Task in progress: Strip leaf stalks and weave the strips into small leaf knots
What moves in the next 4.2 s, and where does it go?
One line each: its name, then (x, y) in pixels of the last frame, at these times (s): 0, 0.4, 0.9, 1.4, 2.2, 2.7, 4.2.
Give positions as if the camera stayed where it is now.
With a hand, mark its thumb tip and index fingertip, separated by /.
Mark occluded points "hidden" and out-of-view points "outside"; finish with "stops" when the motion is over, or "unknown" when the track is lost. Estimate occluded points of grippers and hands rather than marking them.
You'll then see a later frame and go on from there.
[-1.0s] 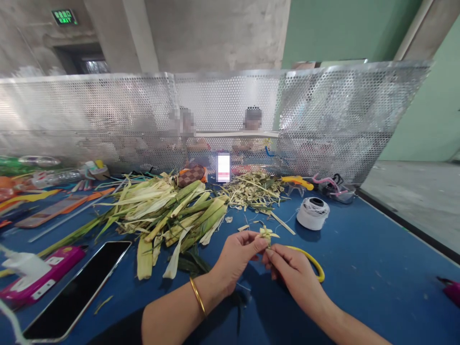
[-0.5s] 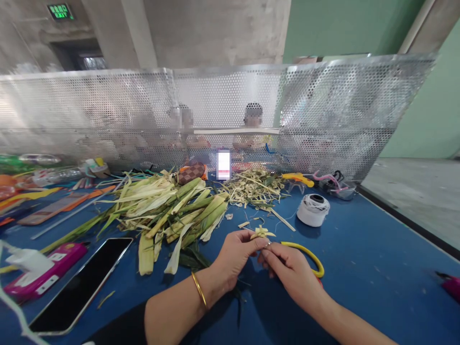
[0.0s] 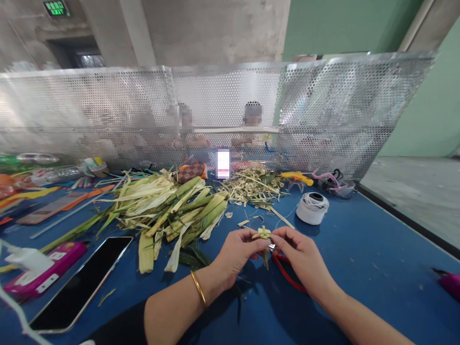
small woven pale green leaf knot: (264, 234) (263, 237) (268, 239) (261, 237) (263, 232) (260, 232) (256, 228)
left hand: (273, 241)/(269, 242) (270, 235)/(266, 242) (268, 234)/(266, 240) (267, 233)/(262, 241) (267, 233)/(264, 244) (268, 236)/(258, 244) (268, 236)/(261, 241)
right hand: (269, 235)/(270, 242) (267, 236)/(269, 242) (260, 248)/(265, 255) (257, 249)/(265, 261) (264, 244)/(270, 258) (261, 249)/(267, 262) (260, 247)/(268, 258)

